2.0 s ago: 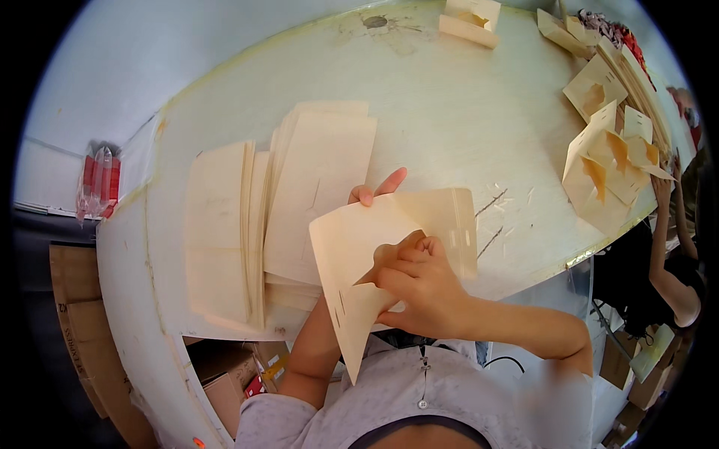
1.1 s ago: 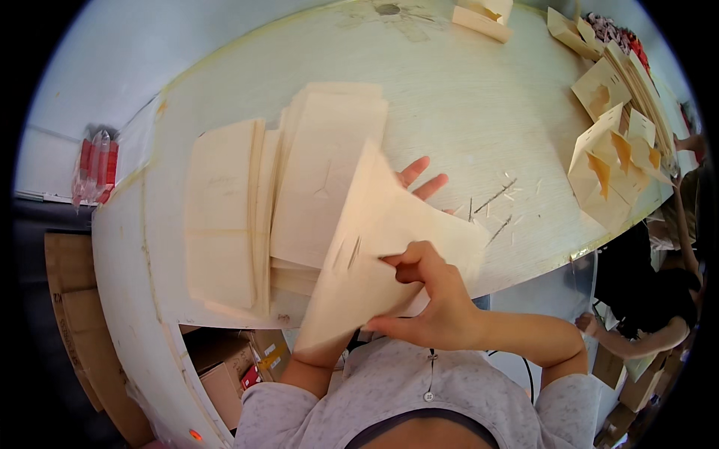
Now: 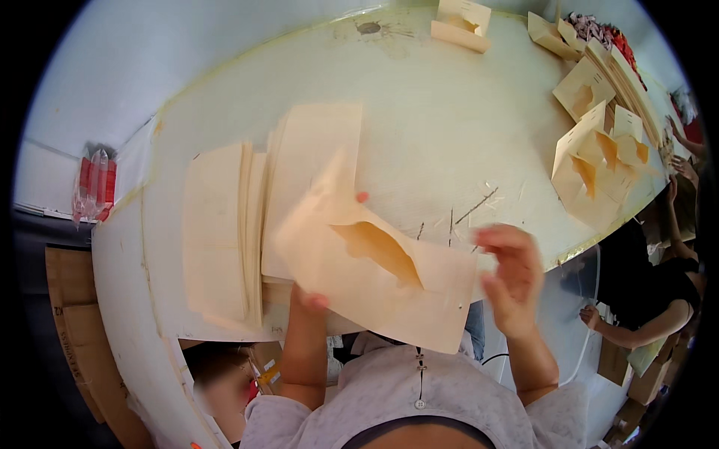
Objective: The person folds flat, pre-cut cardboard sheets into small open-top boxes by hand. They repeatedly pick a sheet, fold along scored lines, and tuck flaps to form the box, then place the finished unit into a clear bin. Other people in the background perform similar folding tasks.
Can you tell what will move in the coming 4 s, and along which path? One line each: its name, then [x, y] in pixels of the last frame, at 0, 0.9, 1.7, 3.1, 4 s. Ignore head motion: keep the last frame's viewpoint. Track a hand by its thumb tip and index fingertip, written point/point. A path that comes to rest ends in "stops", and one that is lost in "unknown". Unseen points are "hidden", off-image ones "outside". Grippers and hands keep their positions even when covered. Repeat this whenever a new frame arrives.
cream die-cut cardboard box sheet: [376, 269] [423, 276] [412, 265] [416, 264] [387, 295]
left hand: [326, 296]/[355, 199] [329, 265]/[352, 201] [401, 323]/[390, 227] [379, 301]/[382, 219] [355, 260]/[376, 229]
right hand: [472, 284]/[492, 224] [439, 344]/[510, 254] [448, 295]/[417, 268] [459, 281]/[438, 253] [404, 362]/[440, 288]

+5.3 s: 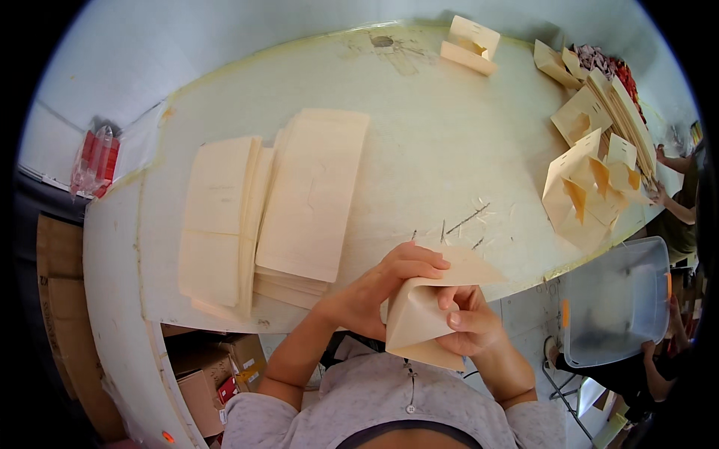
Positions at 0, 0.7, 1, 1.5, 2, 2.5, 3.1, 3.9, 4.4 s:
cream die-cut cardboard box sheet: [429, 309] [381, 274] [399, 270] [387, 290] [403, 295] [401, 271] [419, 276] [534, 93] [530, 71]
left hand: [422, 336]/[439, 274] [389, 299]/[377, 236] [393, 285]/[381, 233] [376, 262]/[377, 255] [401, 273]/[411, 260] [389, 253]/[393, 250] [407, 253]/[409, 259] [411, 262]/[411, 234] [317, 258]/[297, 221]
right hand: [452, 320]/[445, 300] [474, 318]/[507, 243] [420, 285]/[432, 250] [410, 279]/[426, 279] [415, 277]/[426, 266] [458, 267]/[457, 259] [470, 271]/[460, 267] [589, 131]/[599, 126] [400, 233]/[411, 197]

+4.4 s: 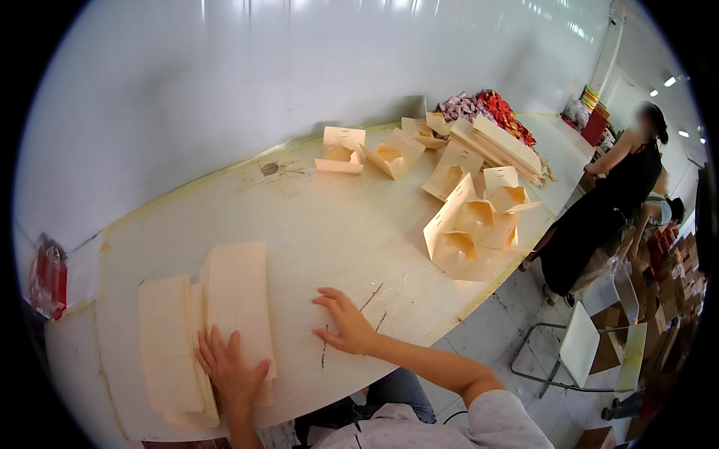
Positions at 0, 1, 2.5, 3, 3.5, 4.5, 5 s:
cream die-cut cardboard box sheet: [239, 309] [248, 297] [333, 309] [326, 334] [338, 338] [318, 352] [311, 348]
left hand: [260, 365]/[234, 338] [283, 366]/[230, 337] [328, 350]/[284, 314] [311, 356]/[289, 314] [330, 359]/[305, 314] [296, 395]/[294, 336] [294, 380]/[269, 334]
right hand: [318, 329]/[316, 299] [302, 334]/[295, 323] [353, 356]/[338, 344] [353, 333]/[331, 329] [351, 352]/[351, 337] [327, 375]/[336, 354] [317, 385]/[317, 354]

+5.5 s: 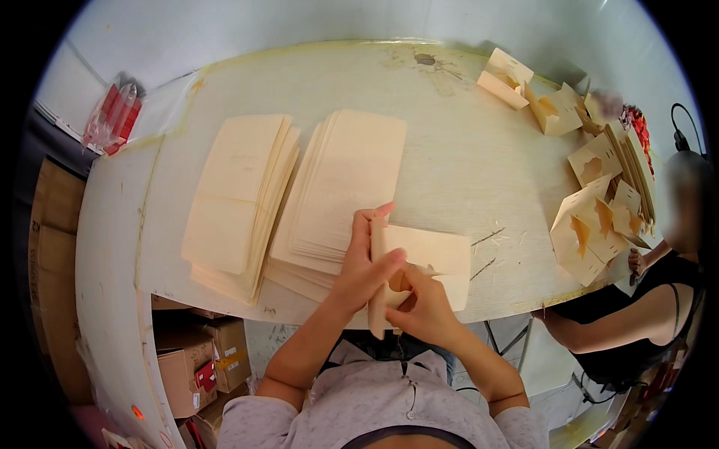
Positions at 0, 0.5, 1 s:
cream die-cut cardboard box sheet: [416, 273] [426, 278] [432, 275]
left hand: [401, 251]/[387, 216] [403, 286]/[389, 231] [415, 312]/[389, 243]
right hand: [380, 310]/[389, 266] [378, 309]/[387, 278] [389, 312]/[387, 287]

